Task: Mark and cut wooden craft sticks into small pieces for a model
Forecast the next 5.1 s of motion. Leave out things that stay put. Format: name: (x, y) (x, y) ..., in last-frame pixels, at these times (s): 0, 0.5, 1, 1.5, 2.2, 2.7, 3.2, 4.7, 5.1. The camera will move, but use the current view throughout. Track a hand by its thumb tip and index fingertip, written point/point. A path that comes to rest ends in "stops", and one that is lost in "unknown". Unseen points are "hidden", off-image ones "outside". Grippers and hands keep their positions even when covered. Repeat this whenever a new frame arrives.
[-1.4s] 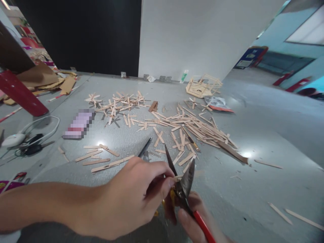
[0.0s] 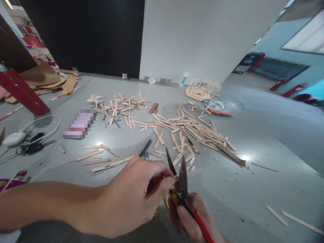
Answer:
left hand: (170, 180)/(167, 197) (173, 184)/(169, 202) (177, 188)/(178, 202) (178, 186)/(177, 205) (175, 183)/(173, 200) (177, 184)/(176, 196) (179, 186)/(175, 199) (182, 178)/(175, 197) (182, 178)/(175, 197)
right hand: (181, 223)/(158, 207) (155, 241)/(130, 209) (184, 207)/(171, 225) (183, 209)/(177, 220) (182, 232)/(154, 206) (191, 224)/(165, 207) (185, 227)/(164, 211) (185, 216)/(166, 204) (183, 216)/(165, 203)

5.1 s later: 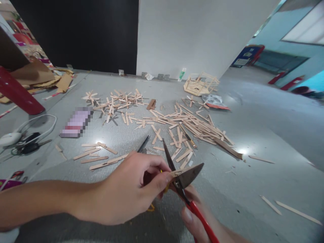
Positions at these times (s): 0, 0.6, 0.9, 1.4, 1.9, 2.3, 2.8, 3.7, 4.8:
left hand: (178, 173)/(171, 192) (176, 174)/(171, 191) (176, 180)/(172, 193) (175, 182)/(173, 195) (173, 176)/(173, 196) (173, 177)/(171, 194) (172, 178)/(169, 193) (176, 180)/(170, 193) (170, 176)/(168, 190)
right hand: (178, 210)/(162, 197) (177, 207)/(161, 197) (180, 206)/(163, 208) (177, 201)/(167, 216) (177, 200)/(173, 213) (177, 198)/(176, 215) (176, 197)/(177, 217) (177, 209)/(157, 201) (177, 192)/(169, 202)

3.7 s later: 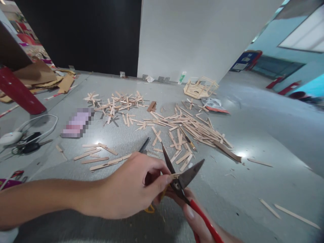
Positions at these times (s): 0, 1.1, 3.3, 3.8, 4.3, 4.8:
scissors with red and yellow handles: (178, 187) (177, 186) (201, 184) (200, 178) (199, 173) (180, 188)
marked wooden craft stick: (175, 176) (172, 174) (174, 184) (174, 184) (178, 161) (181, 170)
left hand: (177, 181)/(171, 195) (171, 178)/(169, 191) (164, 182)/(163, 193) (164, 186)/(160, 199) (170, 157)/(165, 174) (174, 176)/(164, 203)
right hand: (178, 211)/(157, 202) (177, 194)/(169, 204) (176, 180)/(179, 197) unknown

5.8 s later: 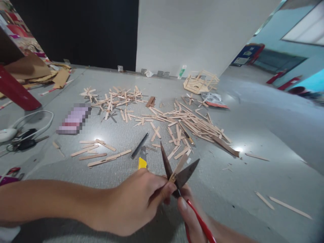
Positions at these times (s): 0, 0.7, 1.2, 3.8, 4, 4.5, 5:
marked wooden craft stick: (177, 171) (177, 171) (176, 169) (168, 169) (168, 171) (167, 173) (169, 174)
left hand: (170, 188)/(158, 213) (174, 183)/(160, 207) (168, 166)/(163, 189) (165, 154)/(152, 177) (164, 155)/(151, 178) (164, 160)/(147, 180) (166, 162)/(155, 183)
right hand: (170, 226)/(136, 224) (179, 203)/(162, 200) (183, 201)/(173, 210) (186, 204)/(158, 197) (178, 211)/(160, 202) (172, 203)/(163, 205) (174, 204)/(163, 205)

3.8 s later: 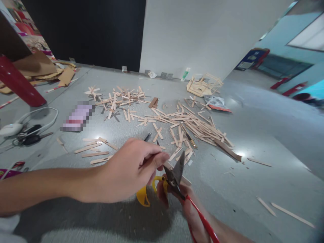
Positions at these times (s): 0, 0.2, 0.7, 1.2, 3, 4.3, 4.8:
marked wooden craft stick: (172, 169) (171, 171) (170, 173) (173, 174) (177, 168) (175, 180) (174, 182)
left hand: (169, 154)/(155, 177) (168, 155)/(155, 177) (168, 160)/(150, 179) (169, 163)/(158, 182) (172, 159)/(161, 178) (161, 176)/(154, 196) (161, 178)/(156, 197)
right hand: (189, 204)/(160, 196) (180, 211)/(162, 202) (174, 203)/(165, 205) (176, 204)/(165, 205) unknown

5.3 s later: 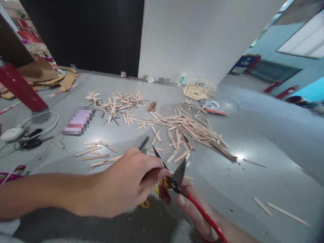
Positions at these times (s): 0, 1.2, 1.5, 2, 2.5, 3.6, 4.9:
scissors with red and yellow handles: (175, 186) (175, 183) (174, 180) (185, 171) (214, 169) (199, 170) (199, 169)
marked wooden craft stick: (173, 175) (173, 172) (172, 169) (181, 149) (181, 168) (174, 173) (172, 171)
left hand: (164, 171)/(154, 193) (166, 170)/(153, 188) (165, 164)/(154, 184) (164, 144)/(156, 166) (160, 157)/(174, 166) (154, 171)/(176, 165) (161, 164)/(172, 156)
right hand: (177, 197)/(167, 201) (173, 190)/(168, 203) (178, 191)/(166, 201) (188, 176)/(165, 178) (196, 168)/(181, 173) (178, 165)/(174, 176) (177, 164)/(175, 176)

